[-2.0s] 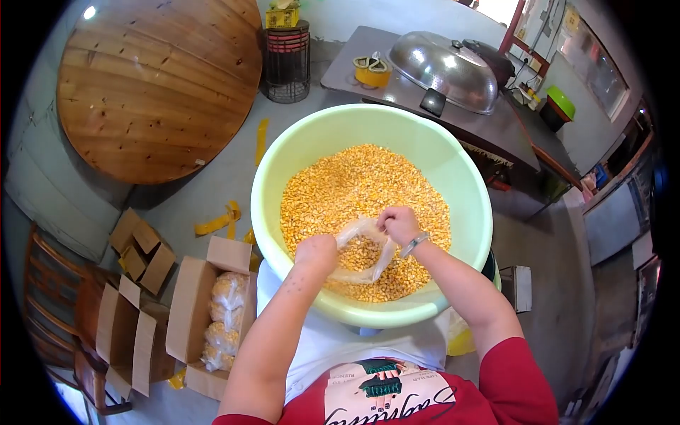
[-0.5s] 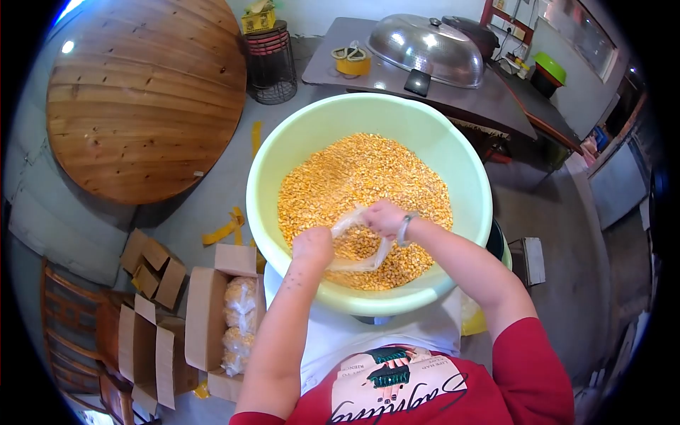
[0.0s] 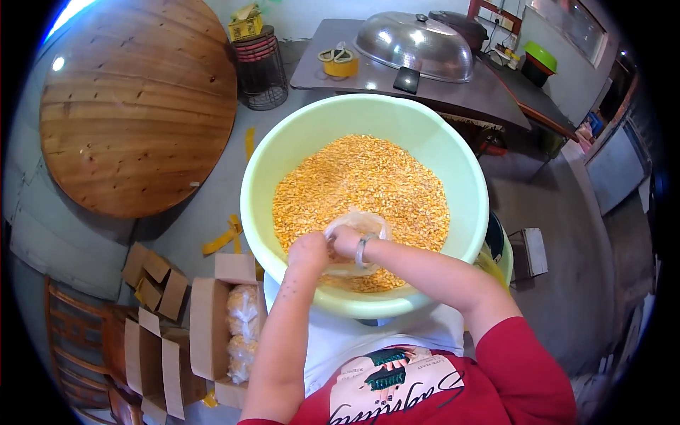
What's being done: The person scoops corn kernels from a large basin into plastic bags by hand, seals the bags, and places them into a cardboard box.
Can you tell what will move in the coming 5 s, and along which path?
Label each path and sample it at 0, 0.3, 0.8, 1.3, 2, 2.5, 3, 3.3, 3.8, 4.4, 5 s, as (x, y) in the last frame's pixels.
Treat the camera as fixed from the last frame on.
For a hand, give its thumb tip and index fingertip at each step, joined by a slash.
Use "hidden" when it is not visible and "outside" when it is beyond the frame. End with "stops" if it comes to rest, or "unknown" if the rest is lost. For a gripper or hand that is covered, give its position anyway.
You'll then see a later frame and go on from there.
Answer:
left hand: (321, 250)/(319, 247) (319, 251)/(319, 248) (327, 255)/(319, 246) (323, 248)/(322, 248) (327, 250)/(323, 248) (327, 249)/(324, 247) (334, 248)/(323, 247) (336, 248)/(323, 247) (328, 248)/(323, 247) (321, 247)/(322, 246) (321, 246)/(321, 245)
right hand: (331, 246)/(326, 244) (356, 230)/(345, 226) (382, 216)/(385, 214) (382, 211)/(385, 218) (383, 203)/(387, 215) (350, 225)/(352, 229) (389, 213)/(385, 213) (382, 229)/(384, 224) (383, 225)/(384, 228) (338, 225)/(340, 228) (381, 206)/(378, 207)

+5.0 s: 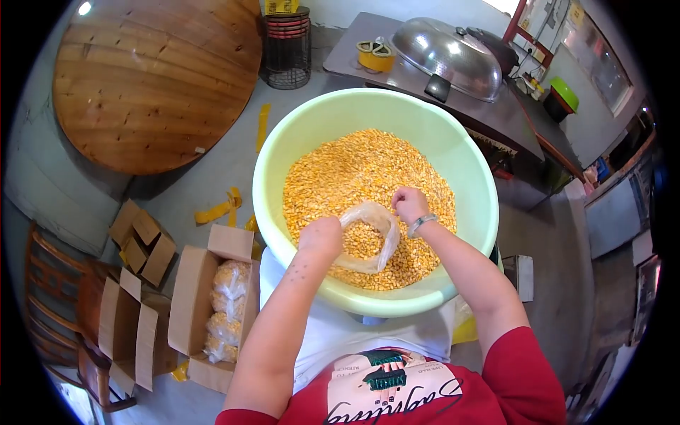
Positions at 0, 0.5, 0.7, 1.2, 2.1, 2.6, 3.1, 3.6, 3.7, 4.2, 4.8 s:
left hand: (333, 235)/(332, 234) (331, 237)/(331, 233) (332, 237)/(331, 232) (330, 237)/(330, 234) (331, 232)/(329, 231) (333, 236)/(330, 230) (330, 242)/(329, 240) (333, 244)/(329, 242) (335, 234)/(330, 233) (350, 192)/(357, 190) (345, 213)/(352, 217)
right hand: (396, 205)/(393, 205) (389, 228)/(392, 225) (390, 226)/(391, 227) (395, 205)/(395, 215) (358, 222)/(350, 222) (389, 229)/(394, 225) (403, 202)/(400, 205) (398, 191)/(396, 206) (398, 195)/(398, 209) (386, 206)/(381, 203) (376, 215)/(369, 222)

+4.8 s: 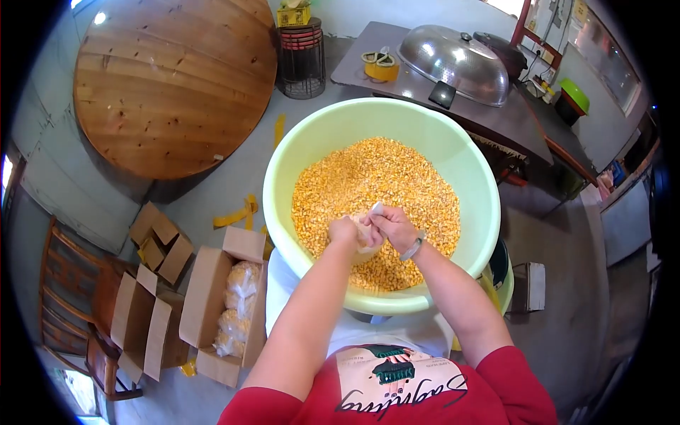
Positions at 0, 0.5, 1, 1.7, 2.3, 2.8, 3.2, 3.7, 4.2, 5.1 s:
left hand: (349, 217)/(355, 221) (373, 220)/(374, 217) (363, 215)/(364, 216) (346, 215)/(348, 216) (359, 224)/(360, 203) (358, 227)/(357, 227) (374, 221)/(361, 209) (366, 233)/(364, 230) (362, 229)/(363, 222) (344, 228)/(343, 226)
right hand: (372, 216)/(366, 223) (369, 221)/(371, 231) (372, 221)/(367, 217) (368, 231)/(363, 229) (362, 231)/(361, 232) (366, 221)/(361, 220) (368, 217)/(366, 219) (372, 218)/(367, 224) (364, 229)/(364, 224) (374, 228)/(375, 228)

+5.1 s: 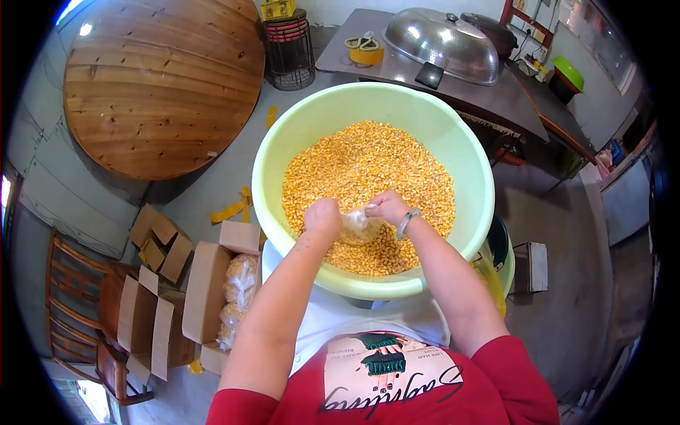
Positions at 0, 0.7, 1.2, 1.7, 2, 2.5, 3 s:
clear plastic bag of corn kernels: (358, 226) (360, 225) (360, 224) (357, 217) (328, 191) (191, 241) (218, 316)
left hand: (334, 213)/(333, 212) (358, 203)/(358, 196) (360, 223)/(355, 208) (362, 209)/(359, 204) (330, 175)/(328, 177) (180, 220)/(182, 221) (201, 303)/(201, 304)
right hand: (364, 212)/(365, 212) (356, 212)/(357, 214) (361, 202)/(361, 207) (388, 173)/(381, 178) (379, 179)/(375, 185) (370, 189)/(368, 196) (362, 202)/(362, 209)

